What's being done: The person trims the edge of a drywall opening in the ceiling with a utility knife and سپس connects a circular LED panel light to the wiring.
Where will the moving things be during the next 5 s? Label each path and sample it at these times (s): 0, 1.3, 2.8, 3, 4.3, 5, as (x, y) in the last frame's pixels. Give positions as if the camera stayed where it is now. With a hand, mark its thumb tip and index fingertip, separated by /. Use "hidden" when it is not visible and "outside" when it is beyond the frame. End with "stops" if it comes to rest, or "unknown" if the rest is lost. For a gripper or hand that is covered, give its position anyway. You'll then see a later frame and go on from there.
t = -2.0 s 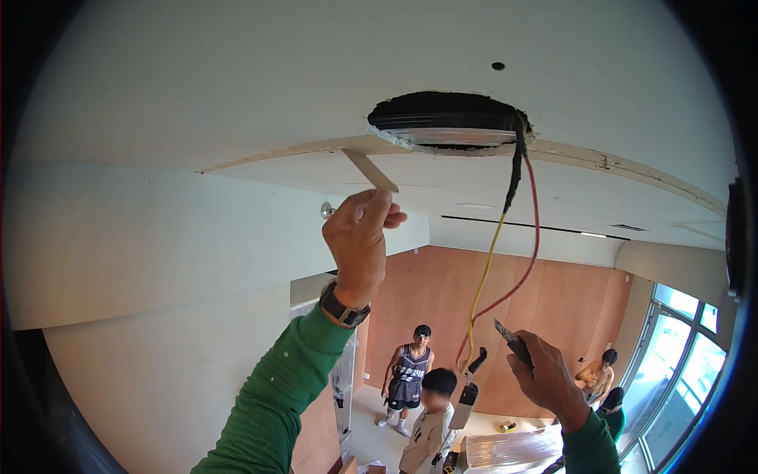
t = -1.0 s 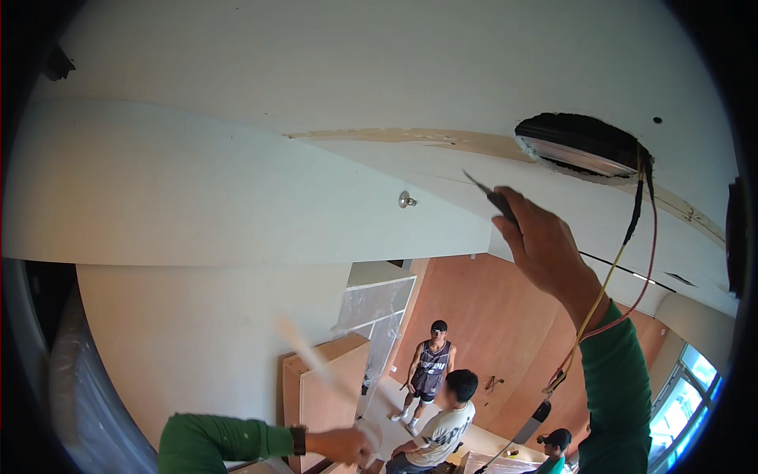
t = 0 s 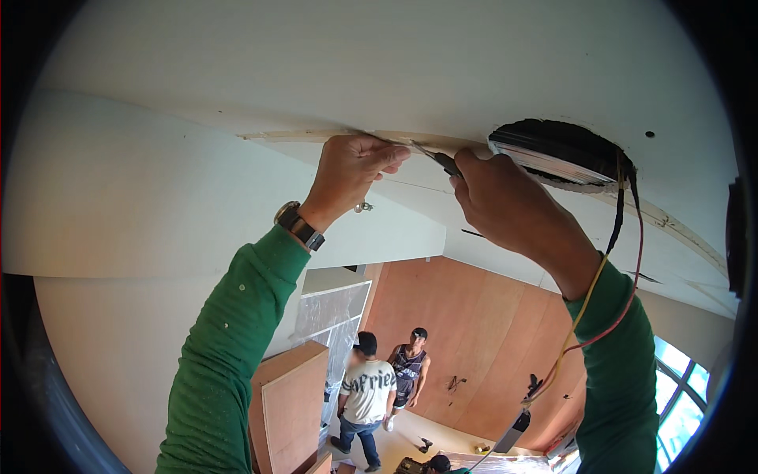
black utility knife: (443, 161) (438, 168) (381, 168) (366, 159) (377, 183) (358, 168)
left hand: (403, 150)/(400, 157) (401, 150)/(408, 155) (334, 155)/(337, 158) (333, 147)/(334, 148) (327, 144)/(331, 150) (322, 140)/(325, 153)
right hand: (462, 184)/(474, 179) (463, 194)/(471, 183) (400, 192)/(411, 185) (385, 190)/(395, 175) (391, 198)/(401, 197) (369, 186)/(382, 183)

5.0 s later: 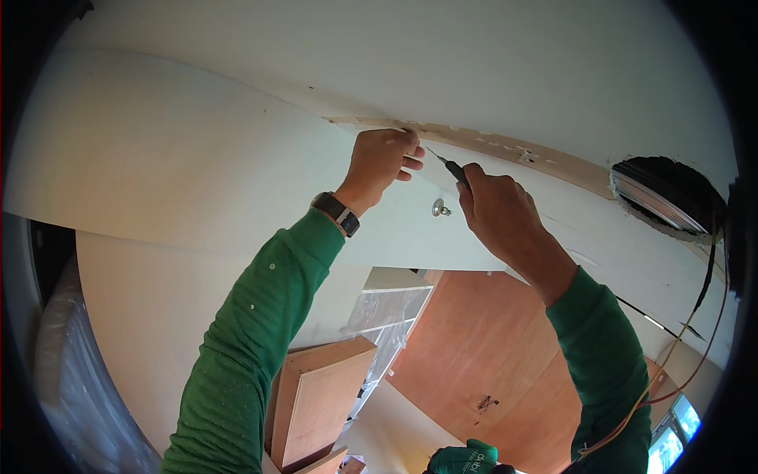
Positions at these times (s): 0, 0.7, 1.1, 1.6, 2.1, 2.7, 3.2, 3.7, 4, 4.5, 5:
black utility knife: (454, 169) (427, 161) (431, 165) (437, 196) (454, 219) (470, 248) (509, 284) (526, 305) (533, 300) (541, 307) (580, 338)
short strip of beige paper tape: (381, 123) (374, 149) (386, 254) hidden hidden hidden hidden hidden hidden hidden hidden
left hand: (417, 133)/(417, 148) (385, 153)/(377, 167) (379, 280)/(373, 283) (332, 140)/(337, 137) (331, 126)/(331, 122) (334, 121)/(331, 121) (345, 146)/(341, 145) (348, 124)/(351, 131) (426, 135)/(423, 140) (433, 147)/(434, 152) (598, 210)/(571, 211)
right hand: (464, 190)/(477, 190) (436, 180)/(448, 177) (438, 181)/(450, 180) (447, 213)/(457, 210) (463, 236)/(472, 231) (476, 262)/(482, 251) (513, 293)/(515, 283) (527, 315)/(532, 304) (535, 314)/(540, 304) (547, 325)/(555, 313) (578, 353)/(588, 343)

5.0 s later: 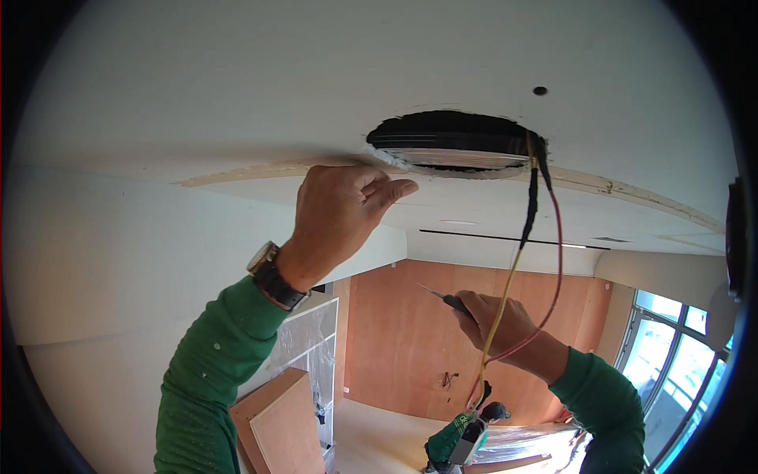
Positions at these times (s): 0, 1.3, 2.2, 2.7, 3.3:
black utility knife: (454, 302) (522, 405) outside outside hidden
left hand: (404, 188)/(378, 198) (411, 253)/(394, 259) (566, 178)/(568, 178) (499, 226)/(510, 215) (388, 449)/(383, 453)
right hand: (458, 316)/(466, 304) (519, 416)/(524, 408) outside outside outside

